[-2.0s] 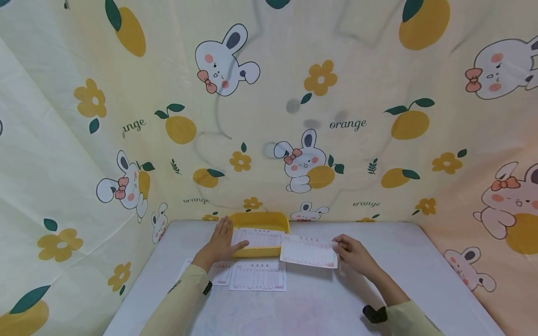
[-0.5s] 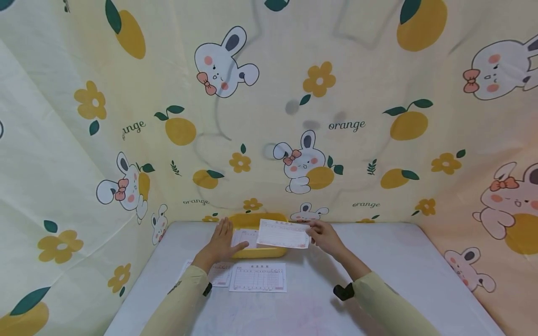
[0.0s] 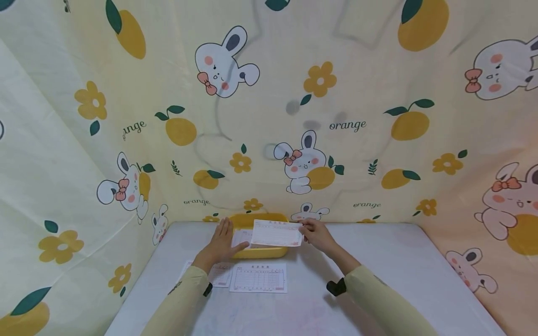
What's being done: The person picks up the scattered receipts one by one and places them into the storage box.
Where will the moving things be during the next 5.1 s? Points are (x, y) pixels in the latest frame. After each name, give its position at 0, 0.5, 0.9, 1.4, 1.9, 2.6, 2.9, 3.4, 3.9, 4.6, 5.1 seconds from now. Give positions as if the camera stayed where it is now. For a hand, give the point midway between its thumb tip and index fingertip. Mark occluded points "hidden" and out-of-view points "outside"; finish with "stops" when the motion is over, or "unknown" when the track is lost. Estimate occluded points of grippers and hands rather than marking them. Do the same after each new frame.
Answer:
white paper receipt: (277, 233) (270, 234) (264, 234) (260, 235) (257, 236) stops
right hand: (304, 227) (296, 226) (289, 226) (284, 226) (282, 227) (284, 223) (282, 224) (280, 226) unknown

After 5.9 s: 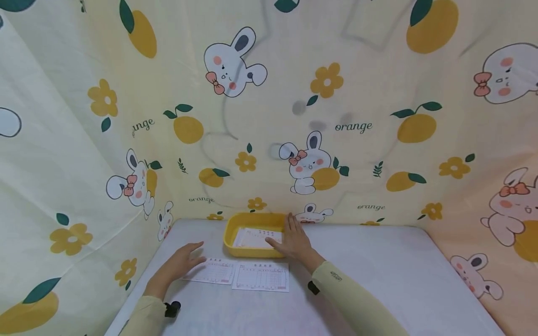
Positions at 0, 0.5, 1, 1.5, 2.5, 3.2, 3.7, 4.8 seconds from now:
white paper receipt: (209, 271) (209, 271) (209, 271) (209, 271) (211, 271) (211, 266) (212, 267) (220, 242)
left hand: (210, 251) (199, 260) (199, 263) (200, 264) (197, 268) (194, 259) (194, 256) (198, 236)

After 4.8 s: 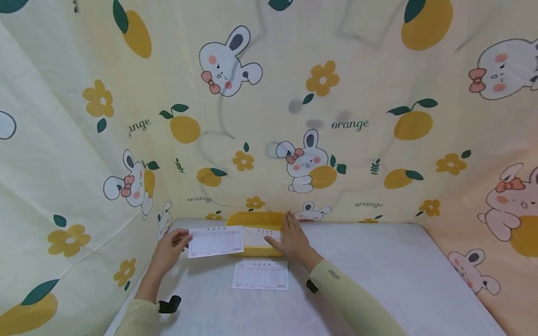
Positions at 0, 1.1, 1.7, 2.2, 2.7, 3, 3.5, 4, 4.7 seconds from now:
white paper receipt: (216, 241) (236, 232) (246, 233) (251, 233) (255, 235) stops
left hand: (197, 235) (218, 225) (230, 223) (235, 224) (240, 225) (240, 226) (240, 226) (235, 227) (227, 234)

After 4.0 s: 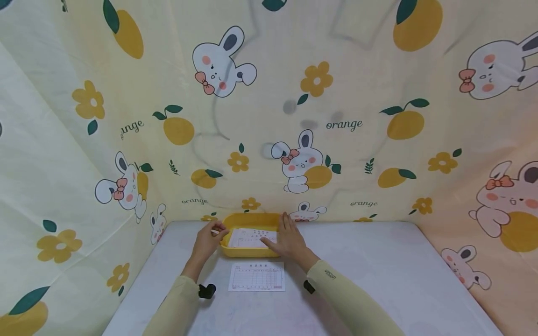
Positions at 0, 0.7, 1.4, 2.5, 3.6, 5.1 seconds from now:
left hand: (231, 229) (223, 236) (225, 253) (237, 267) (240, 274) (231, 271)

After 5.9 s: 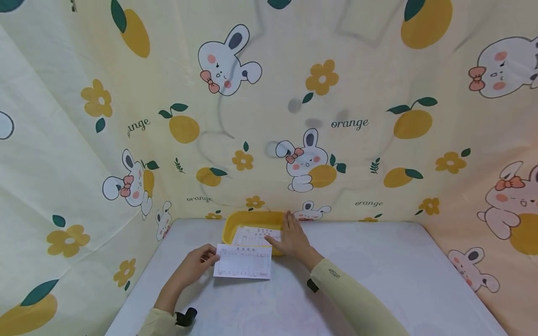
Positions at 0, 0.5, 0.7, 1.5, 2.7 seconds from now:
white paper receipt: (243, 262) (234, 251) (231, 248) (231, 233) (245, 229)
left hand: (225, 257) (216, 248) (213, 246) (213, 233) (228, 225)

